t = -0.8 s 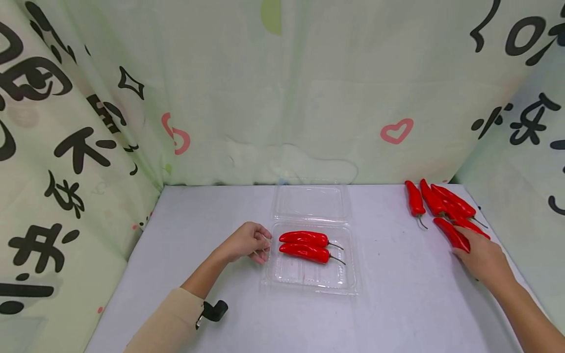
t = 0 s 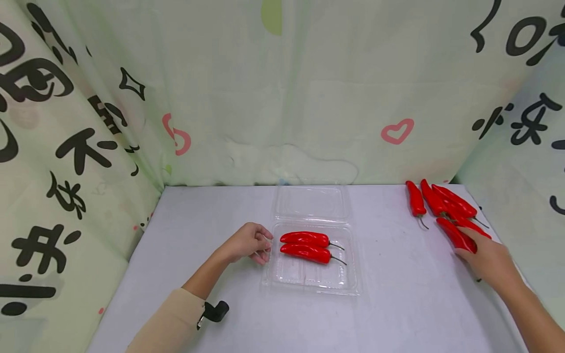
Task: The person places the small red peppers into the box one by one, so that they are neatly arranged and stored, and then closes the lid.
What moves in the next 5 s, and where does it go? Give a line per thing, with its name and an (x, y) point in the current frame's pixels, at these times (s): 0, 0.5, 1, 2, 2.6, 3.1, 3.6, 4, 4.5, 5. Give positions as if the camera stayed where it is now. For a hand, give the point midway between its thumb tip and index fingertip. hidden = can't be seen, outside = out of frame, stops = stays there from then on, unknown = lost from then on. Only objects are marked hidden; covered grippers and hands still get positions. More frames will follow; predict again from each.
red chili pepper: (457, 236) (461, 236) (454, 229) (398, 224) (370, 226) (353, 225) (336, 227) (322, 235) (314, 247) (309, 256)
right hand: (466, 242) (472, 243) (464, 234) (406, 228) (380, 229) (365, 228) (348, 231) (337, 237) (327, 248) (325, 256)

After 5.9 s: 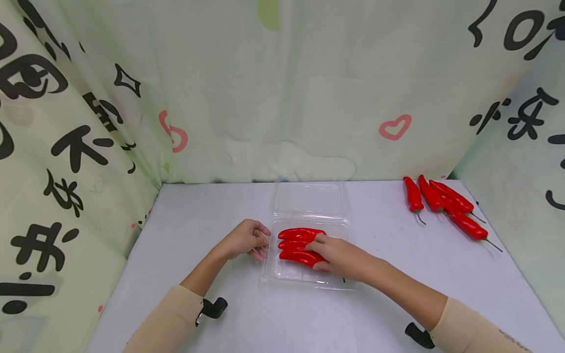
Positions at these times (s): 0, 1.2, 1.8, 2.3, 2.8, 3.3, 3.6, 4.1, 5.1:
right hand: (321, 258) (321, 264) (321, 264) (321, 262) (322, 263) (323, 262) (323, 261) (323, 262) (363, 233)

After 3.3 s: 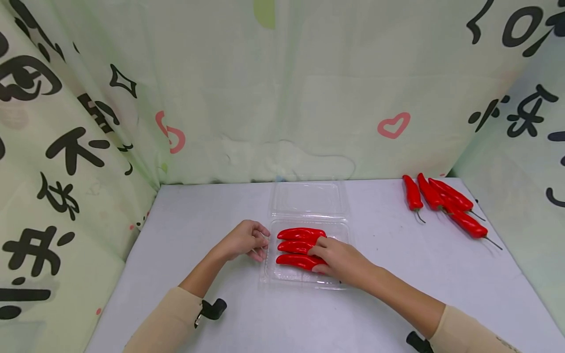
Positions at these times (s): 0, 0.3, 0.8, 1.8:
right hand: (322, 262) (323, 262) (323, 262) (363, 232)

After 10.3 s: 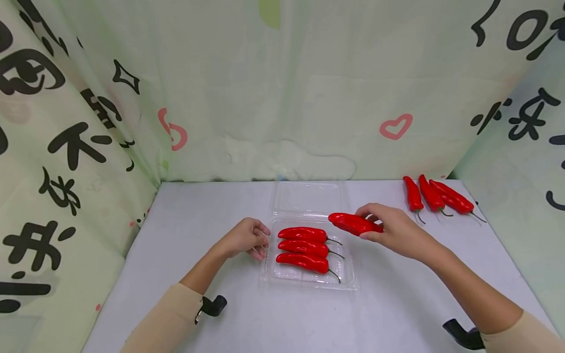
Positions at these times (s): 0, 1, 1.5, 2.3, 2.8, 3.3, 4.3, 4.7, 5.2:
plump red chili pepper: (356, 225) (316, 250) (305, 259) (299, 266) (298, 270) stops
right hand: (368, 226) (330, 251) (321, 261) (313, 266) (312, 268) (312, 271) (319, 271) stops

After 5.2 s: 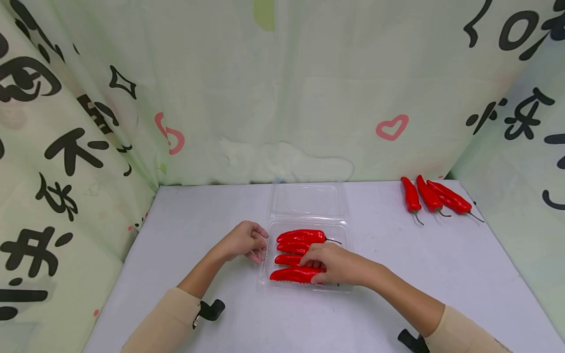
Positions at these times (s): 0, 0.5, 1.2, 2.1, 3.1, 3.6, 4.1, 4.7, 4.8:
right hand: (317, 273) (317, 272) (325, 260) (369, 226) (409, 194) (413, 191) (413, 191) (413, 195) (412, 196)

